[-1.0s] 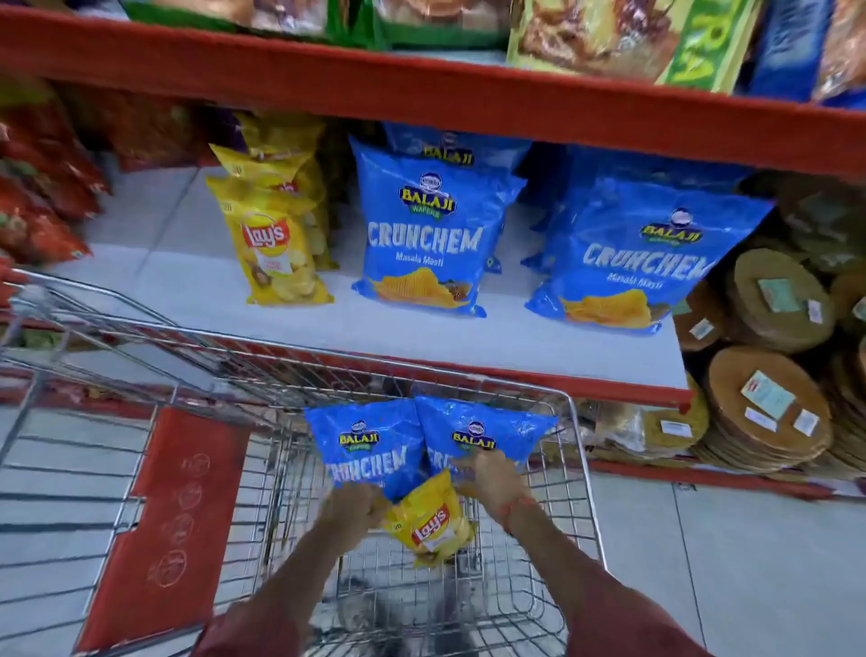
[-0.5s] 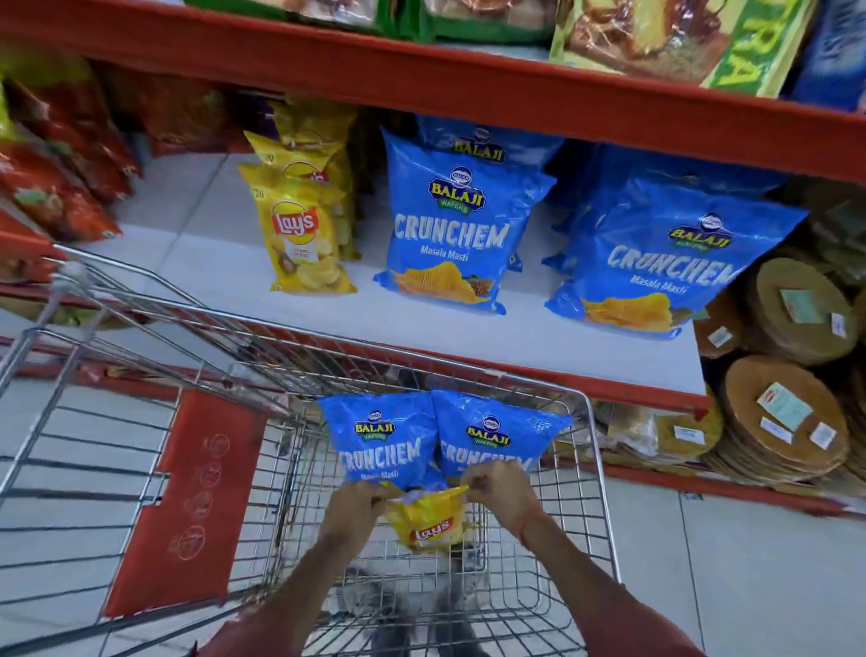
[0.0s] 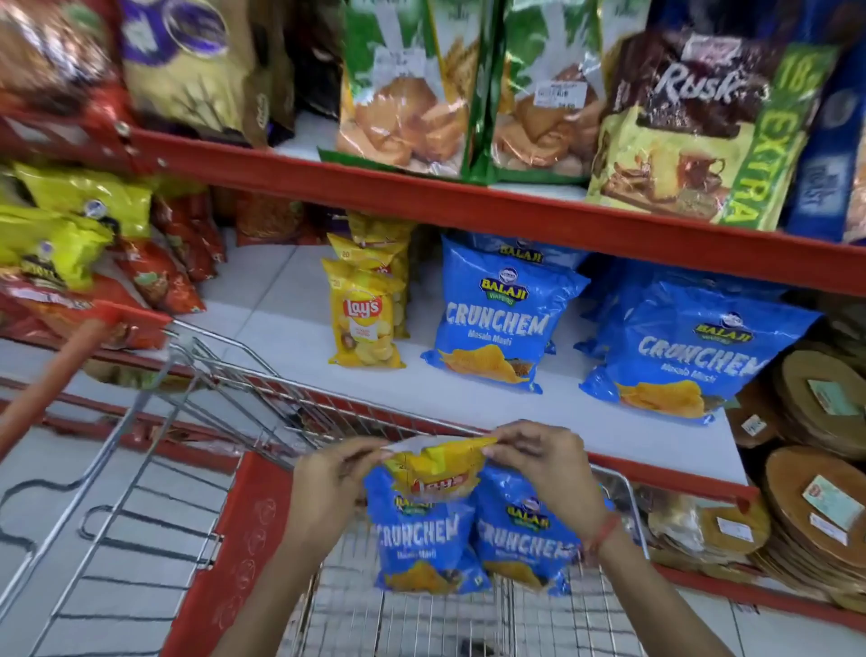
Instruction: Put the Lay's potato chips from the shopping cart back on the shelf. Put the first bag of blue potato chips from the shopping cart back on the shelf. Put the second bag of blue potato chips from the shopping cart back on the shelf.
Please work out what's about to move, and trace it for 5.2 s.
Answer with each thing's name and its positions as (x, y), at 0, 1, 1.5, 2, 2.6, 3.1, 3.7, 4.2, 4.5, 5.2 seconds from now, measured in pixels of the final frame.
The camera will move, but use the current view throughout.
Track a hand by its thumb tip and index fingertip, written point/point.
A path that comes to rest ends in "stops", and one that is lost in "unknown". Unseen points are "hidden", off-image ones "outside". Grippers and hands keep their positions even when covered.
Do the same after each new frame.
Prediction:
yellow Lay's chips bag: (437, 471) (391, 354) (388, 344) stops
blue Balaji Crunchem chips bag: (422, 535) (422, 535) (415, 523) (418, 536) (440, 526) (541, 382) (557, 377) (569, 380) stops
left hand: (385, 455)/(395, 451) (342, 324)/(338, 316) (352, 474)/(357, 470) (365, 498)/(365, 493) (358, 503)/(354, 492) (432, 330)/(427, 323) (478, 331)/(469, 324) (479, 452)/(474, 443) (473, 469)/(479, 464) (478, 497)/(482, 481)
right hand: (485, 455)/(487, 446) (429, 322)/(436, 311) (467, 478)/(464, 484) (471, 495)/(470, 500) (527, 496)/(526, 491) (656, 340)/(655, 335) (643, 339)/(638, 341) (608, 475)/(608, 474) (616, 521)/(597, 484) (630, 524)/(624, 529)

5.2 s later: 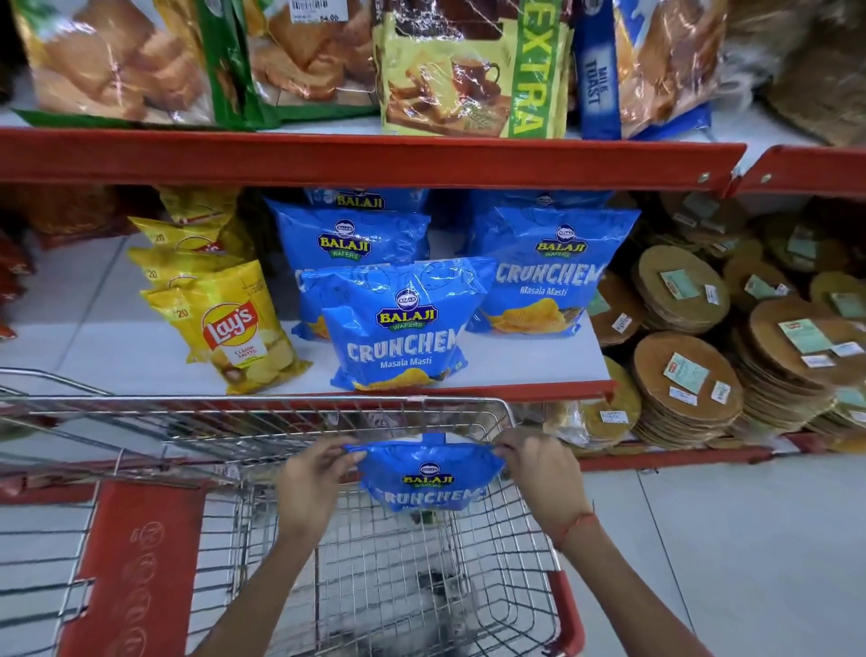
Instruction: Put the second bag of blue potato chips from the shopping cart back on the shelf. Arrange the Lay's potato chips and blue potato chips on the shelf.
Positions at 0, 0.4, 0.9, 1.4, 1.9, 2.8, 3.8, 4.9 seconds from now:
yellow Lay's chips bag: (231, 328) (231, 328) (231, 328) (231, 328) (231, 328) (186, 340) stops
blue Balaji Crunchem chips bag: (401, 329) (401, 329) (401, 329) (401, 329) (397, 334) (395, 329) (394, 332) (351, 333)
blue Balaji Crunchem chips bag: (428, 477) (451, 426) (581, 348) (586, 331) stops
left hand: (356, 460)/(358, 444) (354, 383)/(348, 363) (498, 297)/(488, 286) (530, 299)/(517, 282) (362, 304)/(363, 294) (126, 290)/(127, 288) (317, 267)/(311, 274) (386, 241)/(379, 235)
right hand: (498, 445)/(495, 450) (553, 370)/(549, 368) (699, 269)/(690, 263) (677, 268)/(666, 261) (445, 256)/(440, 249) (222, 289)/(224, 280) (453, 276)/(472, 245) (514, 255)/(521, 240)

